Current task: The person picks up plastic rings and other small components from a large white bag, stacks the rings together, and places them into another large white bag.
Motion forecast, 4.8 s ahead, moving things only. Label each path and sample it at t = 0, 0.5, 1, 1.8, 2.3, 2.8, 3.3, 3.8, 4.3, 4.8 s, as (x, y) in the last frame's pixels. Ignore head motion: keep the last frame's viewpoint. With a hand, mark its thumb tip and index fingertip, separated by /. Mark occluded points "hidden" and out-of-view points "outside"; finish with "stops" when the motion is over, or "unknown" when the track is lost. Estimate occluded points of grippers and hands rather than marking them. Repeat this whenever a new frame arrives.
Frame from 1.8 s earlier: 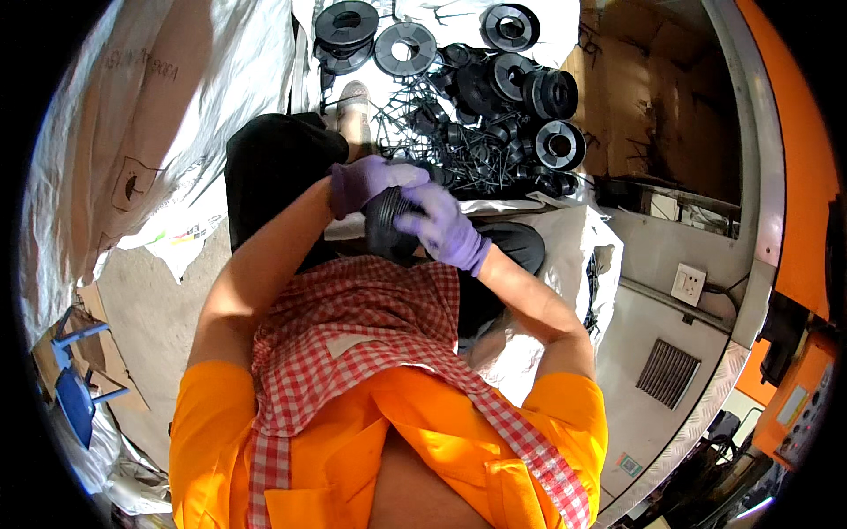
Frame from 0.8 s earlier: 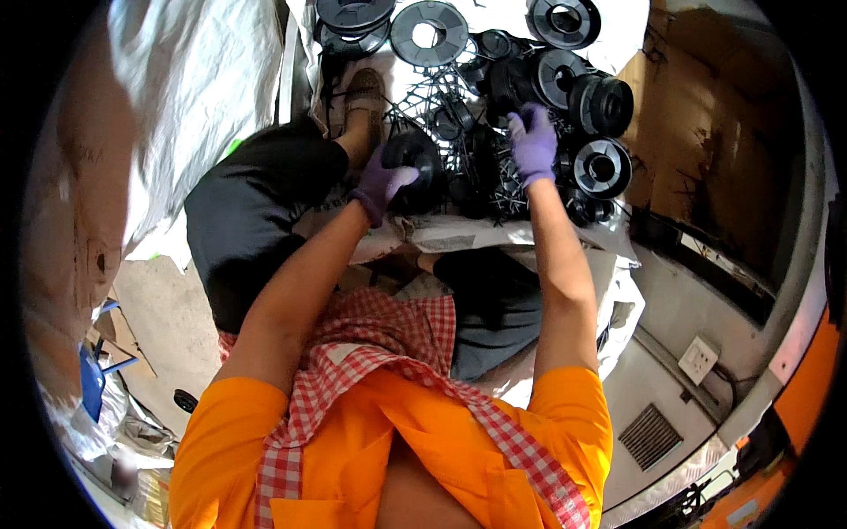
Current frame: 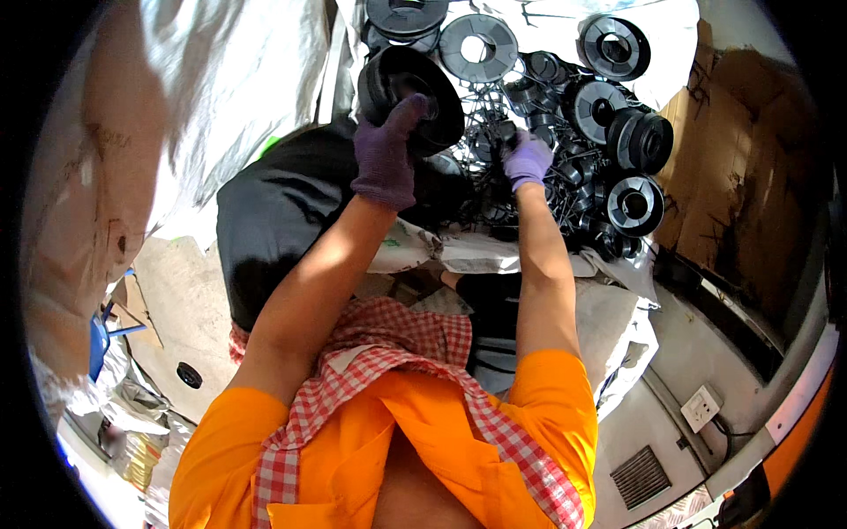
black ribbed plastic ring: (410, 101) (424, 294) (430, 294) (425, 272) (434, 163) (421, 93) (423, 180) (435, 190) stops
black ribbed plastic ring: (478, 49) (478, 49) (478, 49) (478, 49) (478, 49) (478, 49) (478, 49) (478, 49) (477, 48) (506, 165)
small black plastic cap: hidden hidden hidden hidden hidden (488, 143) (516, 172) (541, 179) (579, 183) (517, 168)
left hand: (423, 105)/(407, 88) (439, 267)/(460, 233) (441, 298)/(446, 251) (443, 280)/(453, 226) (458, 187)/(443, 125) (435, 128)/(405, 85) (415, 164)/(405, 152) (447, 133)/(430, 99) (455, 88)/(476, 55) (484, 175)/(496, 132)
right hand: (507, 148)/(516, 137) (448, 278)/(452, 267) (433, 284)/(448, 248) (441, 263)/(467, 220) (502, 178)/(499, 174) (486, 150)/(491, 137) (504, 194)/(541, 165) (528, 187)/(556, 164) (592, 184)/(590, 165) (497, 175)/(528, 144)

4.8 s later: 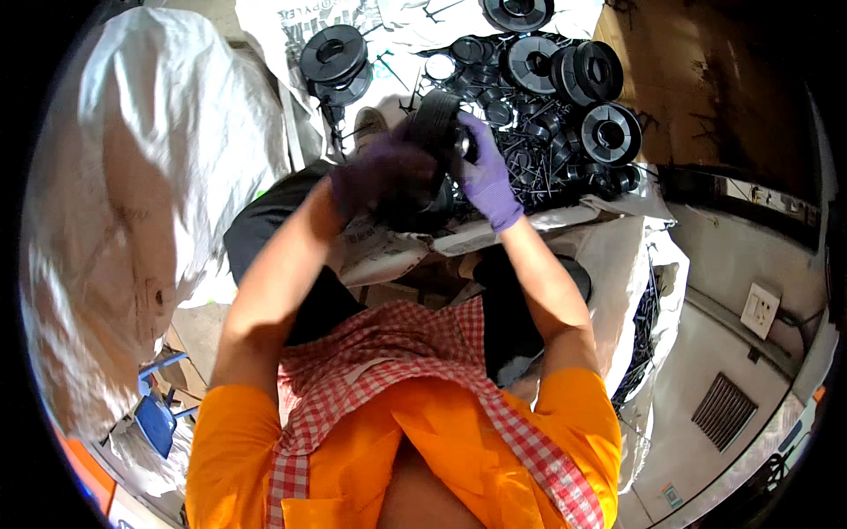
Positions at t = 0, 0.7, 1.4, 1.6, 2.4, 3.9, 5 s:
black ribbed plastic ring: (431, 139) (395, 218) (415, 215) (406, 236) (425, 204) (379, 140) (426, 214)
left hand: (428, 157)/(433, 121) (417, 260)/(419, 209) (434, 257)/(430, 199) (418, 245)/(432, 204) (438, 242)/(431, 185) (419, 165)/(397, 140) (443, 221)/(449, 184)
right hand: (447, 156)/(464, 119) (410, 224)/(424, 202) (427, 223)/(439, 202) (428, 244)/(428, 224) (435, 223)/(433, 197) (490, 129)/(498, 131) (448, 225)/(442, 195)

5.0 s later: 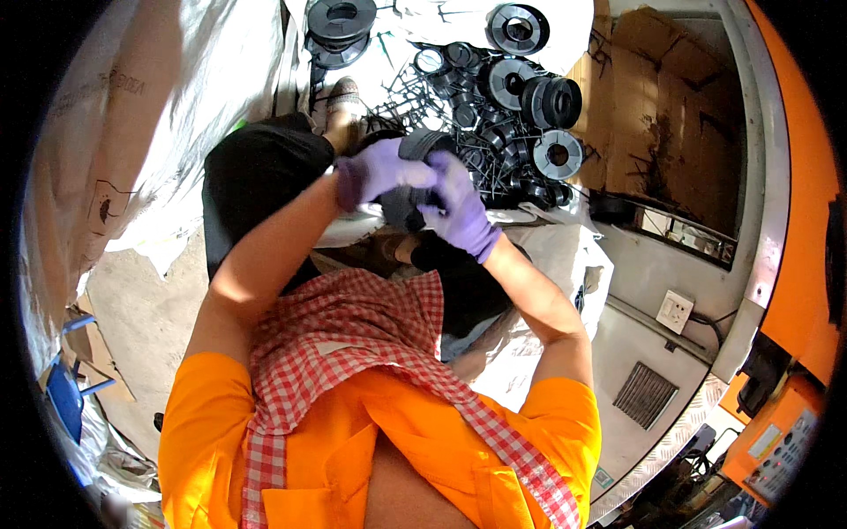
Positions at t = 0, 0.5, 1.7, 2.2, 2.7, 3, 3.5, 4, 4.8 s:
black ribbed plastic ring: (417, 179) (420, 144) (395, 140) stops
black ribbed plastic ring: (557, 155) (557, 155) (557, 170) (454, 99) (435, 119) (421, 120) (418, 172) (414, 192) (413, 206)
left hand: (429, 189)/(435, 159) (431, 187)/(423, 130) (350, 144)/(343, 114) (423, 119)/(431, 104) (433, 130)/(428, 113) (438, 161)/(426, 115) (424, 180)/(442, 156) (429, 185)/(440, 169) (425, 196)/(439, 188)
right hand: (424, 196)/(428, 167) (438, 157)/(431, 140) (534, 171)/(555, 166) (489, 137)/(496, 123) (500, 116)/(503, 106) (440, 135)/(443, 116) (423, 196)/(424, 165) (431, 208)/(420, 191) (428, 223)/(419, 213)

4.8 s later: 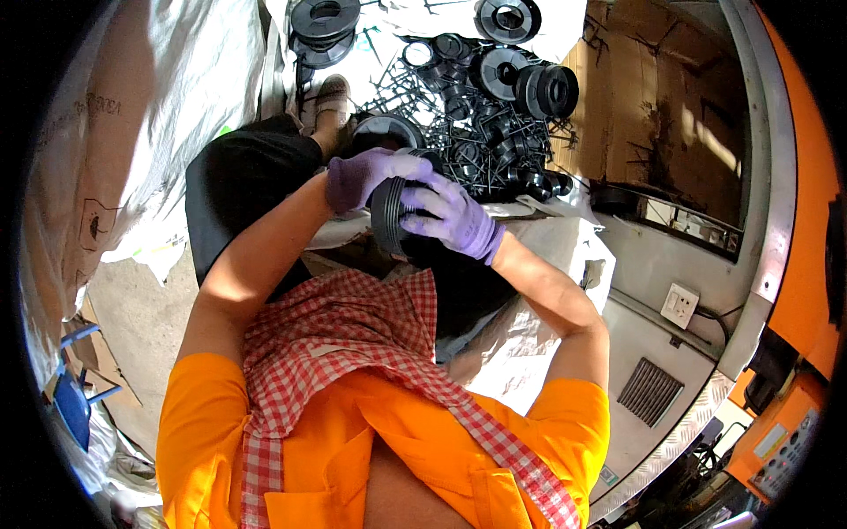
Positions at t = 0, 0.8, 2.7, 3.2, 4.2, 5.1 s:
black ribbed plastic ring: (401, 205) (428, 149) (432, 159) (389, 147) (383, 132) (383, 132)
black ribbed plastic ring: (556, 90) (556, 90) (556, 90) (556, 107) (466, 116) (454, 102)
left hand: (414, 195)/(429, 185) (435, 188)/(426, 130) (430, 198)/(426, 146) (358, 132)/(342, 106) (482, 163)/(478, 135) (456, 147)/(448, 92)
right hand: (419, 222)/(409, 212) (415, 170)/(443, 144) (444, 146)/(420, 175) (535, 124)/(535, 119) (506, 153)/(518, 154) (447, 123)/(459, 99)

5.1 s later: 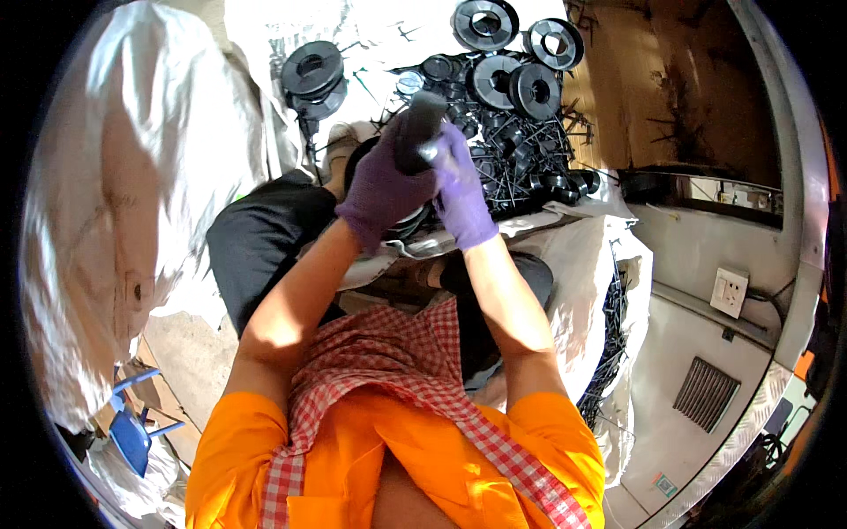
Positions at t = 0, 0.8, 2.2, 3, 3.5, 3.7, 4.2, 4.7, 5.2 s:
black ribbed plastic ring: (418, 132) (341, 331) (375, 308) (382, 253) (395, 163) (388, 174) (351, 159) stops
black ribbed plastic ring: (535, 91) (535, 91) (535, 91) (535, 91) (535, 91) (530, 89) (468, 71) (430, 111) (402, 176)
left hand: (439, 174)/(420, 121) (385, 272)/(404, 238) (401, 279)/(410, 261) (412, 273)/(389, 207) (382, 176)/(379, 144) (349, 187)/(340, 162) (433, 111)/(435, 85) (438, 145)/(422, 120) (444, 218)/(410, 149)
right hand: (427, 152)/(435, 124) (398, 283)/(389, 264) (415, 284)/(395, 264) (409, 268)/(422, 205) (484, 176)/(494, 174) (522, 116)/(540, 96) (520, 81)/(506, 68) (528, 156)/(545, 150) (437, 173)/(441, 143)

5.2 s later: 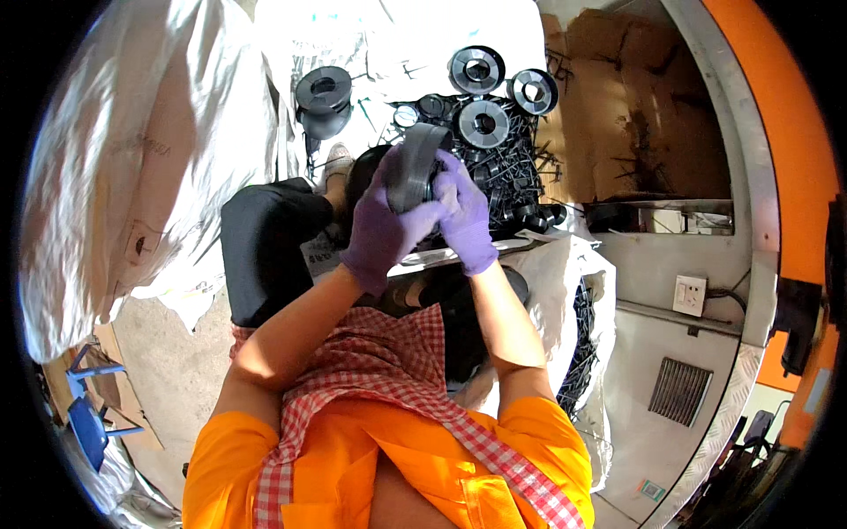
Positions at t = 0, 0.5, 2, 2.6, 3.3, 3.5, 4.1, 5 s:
black ribbed plastic ring: hidden hidden (362, 230) (362, 230) (362, 230) (362, 230) (395, 241) (395, 217)
black ribbed plastic ring: hidden hidden (376, 200) (376, 200) (376, 200) (376, 200) (405, 213) (402, 212)
black ribbed plastic ring: hidden hidden (393, 178) (393, 178) (393, 178) (393, 178) (414, 189) (407, 194)
black ribbed plastic ring: (396, 151) (396, 151) (396, 151) (396, 151) (396, 151) (396, 151) (414, 170) (408, 170)
black ribbed plastic ring: (371, 179) (371, 179) (371, 179) (371, 179) (371, 179) (371, 179) (371, 179) (363, 104)
black ribbed plastic ring: (417, 169) (384, 281) (386, 274) (384, 258) (430, 314) (423, 126) (413, 130) (411, 135)
left hand: (444, 208)/(421, 154) (416, 278)/(425, 232) (401, 301)/(407, 264) (406, 296)/(396, 233) (411, 216)/(409, 193) (376, 208)/(343, 211) (377, 247)/(377, 254) (378, 213)/(380, 212)
right hand: (437, 179)/(440, 159) (413, 282)/(407, 262) (397, 285)/(404, 258) (415, 257)/(413, 234) (454, 289)/(431, 276) (433, 136)/(433, 108) (406, 133)/(404, 129) (420, 142)/(402, 140)

